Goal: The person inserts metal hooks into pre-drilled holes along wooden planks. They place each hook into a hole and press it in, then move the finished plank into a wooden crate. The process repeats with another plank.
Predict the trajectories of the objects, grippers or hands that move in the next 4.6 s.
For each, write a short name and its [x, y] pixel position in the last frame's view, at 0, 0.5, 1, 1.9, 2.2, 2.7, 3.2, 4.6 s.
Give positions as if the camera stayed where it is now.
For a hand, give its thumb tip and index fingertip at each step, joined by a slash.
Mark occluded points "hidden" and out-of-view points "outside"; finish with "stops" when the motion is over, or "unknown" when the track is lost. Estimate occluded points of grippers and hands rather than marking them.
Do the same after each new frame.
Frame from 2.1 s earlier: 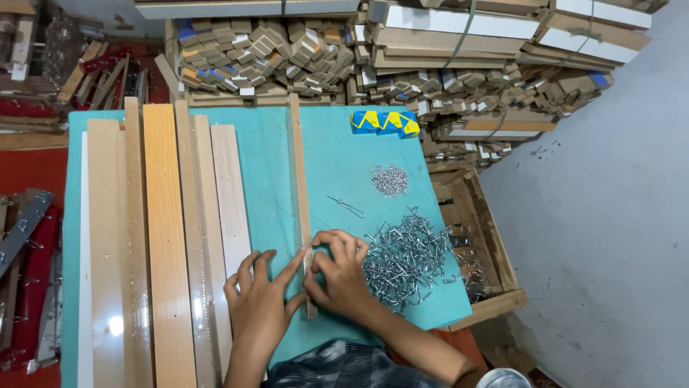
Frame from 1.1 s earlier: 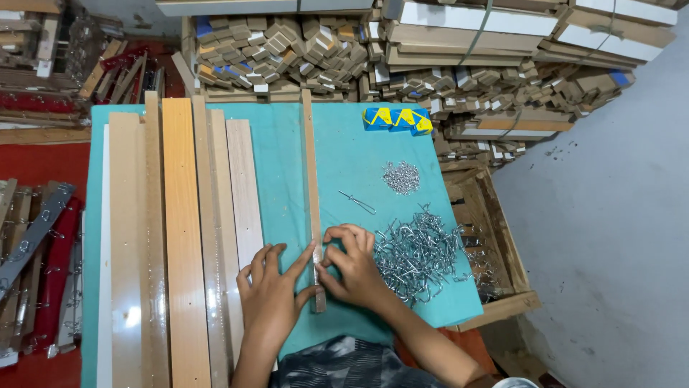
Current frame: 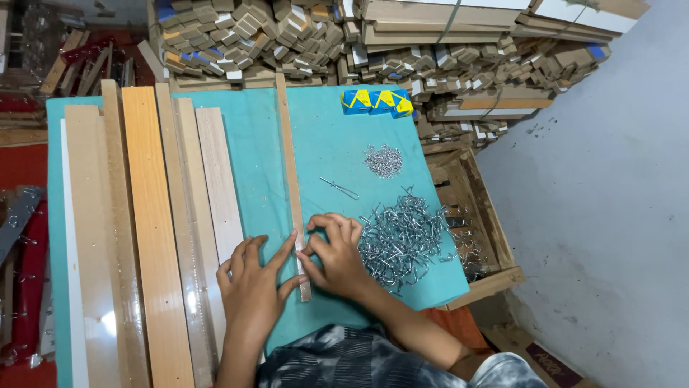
left hand: [301, 277]/[294, 234] [304, 278]/[292, 235] [303, 279]/[292, 236] [298, 277]/[292, 236] [297, 277]/[293, 235] [300, 276]/[292, 236] [304, 276]/[292, 235] [346, 199]/[344, 158]
right hand: [299, 253]/[312, 253] [302, 258]/[299, 252] [298, 258]/[303, 248] [299, 255]/[302, 242] [296, 254]/[301, 246] [295, 252]/[304, 247] [306, 207]/[320, 217] [353, 151]/[341, 195]

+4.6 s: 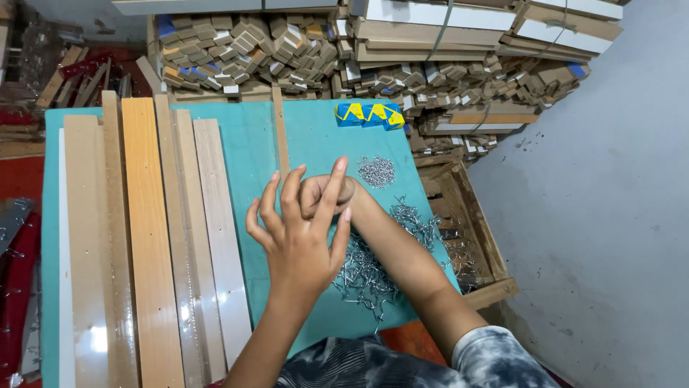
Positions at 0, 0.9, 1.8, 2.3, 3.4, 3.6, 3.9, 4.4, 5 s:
white-faced wooden plank: [284, 183] [284, 183] [279, 199] stops
metal hook: hidden hidden hidden [382, 222] [283, 185] stops
left hand: [344, 207]/[342, 168] [328, 222]/[326, 187] [283, 289]/[284, 251] [304, 306]/[281, 256] [305, 316]/[282, 253] stops
right hand: [350, 161]/[339, 204] [343, 178]/[335, 213] [372, 236]/[373, 224] [383, 222]/[383, 214] [287, 177]/[282, 174] [288, 178]/[281, 173] [287, 180]/[281, 178] [274, 183]/[276, 184] [282, 186]/[276, 193]

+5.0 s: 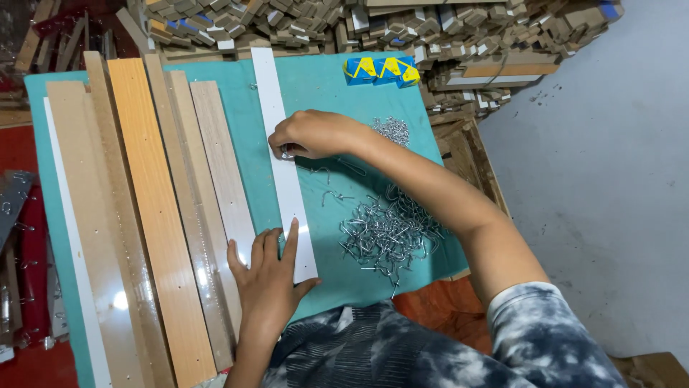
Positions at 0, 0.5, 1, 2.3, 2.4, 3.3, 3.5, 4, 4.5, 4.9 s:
metal hook: [320, 172] [314, 171] [308, 169] [306, 210] [302, 206] stops
metal hook: [331, 196] [331, 196] [331, 196] [331, 196] [331, 196] [331, 196] [332, 198] [323, 251] [326, 251] [309, 259]
left hand: [319, 282]/[294, 221] [319, 282]/[293, 221] [318, 282]/[293, 221] [316, 279]/[288, 219] [316, 279]/[285, 220] [311, 286]/[285, 220] [312, 281]/[286, 217] [323, 291]/[299, 235] stops
right hand: [289, 150]/[283, 158] [284, 157]/[291, 158] [315, 175]/[316, 164] [304, 212]/[303, 205] [302, 211]/[300, 207] [334, 201]/[325, 181] [336, 198]/[335, 189] [325, 250]/[320, 247] [326, 253]/[321, 250] [324, 264]/[316, 256]

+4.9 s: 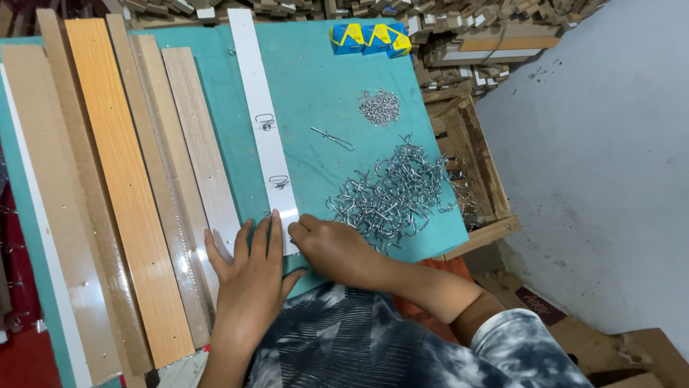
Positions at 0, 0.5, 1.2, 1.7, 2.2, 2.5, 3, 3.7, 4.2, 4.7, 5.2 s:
metal hook: hidden hidden [359, 169] [310, 115] [271, 74] [271, 72] [260, 73] [251, 75] stops
left hand: [305, 272]/[277, 214] [306, 266]/[275, 199] [326, 235]/[292, 177] [308, 230]/[292, 184] [303, 240]/[299, 196] [308, 238]/[301, 199] [309, 237]/[304, 199] [322, 234]/[305, 189] stops
right hand: [309, 244]/[300, 236] [300, 247]/[293, 238] [360, 176]/[361, 172] [311, 110]/[309, 95] [267, 76]/[266, 76] [267, 72]/[267, 74] [263, 67]/[266, 72] [323, 119]/[323, 80] [363, 156]/[365, 138] [358, 156]/[367, 147] [368, 114]/[373, 131]

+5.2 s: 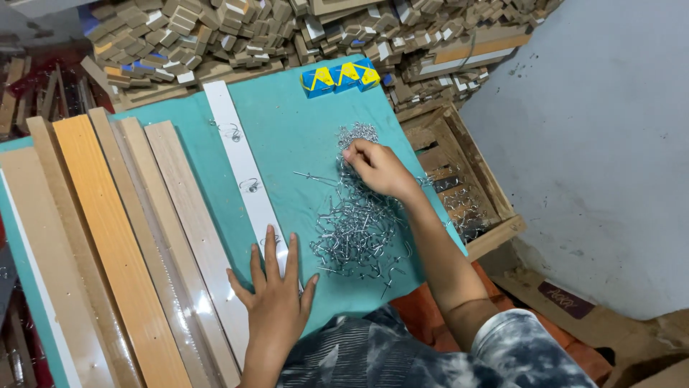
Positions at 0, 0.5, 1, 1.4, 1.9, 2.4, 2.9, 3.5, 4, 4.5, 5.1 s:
white-faced wooden plank: [255, 195] [254, 198] [253, 195] [253, 194] [253, 195] [252, 194] [252, 195] [278, 184] [452, 152] [502, 129] [439, 139]
metal hook: [251, 186] [251, 186] [251, 186] [251, 186] [251, 186] [251, 186] [251, 186] [280, 184] [458, 153] [508, 125] [442, 139]
metal hook: [272, 238] [272, 238] [272, 238] [272, 238] [272, 238] [272, 238] [272, 238] [285, 251] [414, 207] [473, 139] [418, 149]
metal hook: [231, 133] [231, 133] [231, 133] [231, 133] [231, 133] [231, 133] [231, 133] [272, 120] [488, 104] [526, 118] [453, 135]
metal hook: [346, 158] [267, 115] [229, 87] [227, 82] [226, 79] [218, 84] [222, 91] [277, 71] [539, 71] [556, 108] [468, 128]
left hand: [317, 277]/[296, 235] [317, 277]/[296, 235] [317, 277]/[293, 237] [317, 276]/[293, 236] [317, 277]/[293, 238] [319, 278]/[295, 237] [300, 290]/[298, 238] [304, 308]/[327, 257] [416, 247]/[375, 182] [464, 135]/[453, 127] [422, 142]/[410, 141]
right hand: [346, 152]/[353, 167] [258, 125]/[259, 121] [224, 80]/[230, 83] [220, 79]/[228, 84] [220, 81]/[227, 84] [216, 91]/[227, 90] [210, 80]/[224, 82] [273, 52]/[278, 65] [530, 72]/[512, 65] [547, 123]/[511, 133] [428, 178]/[427, 166]

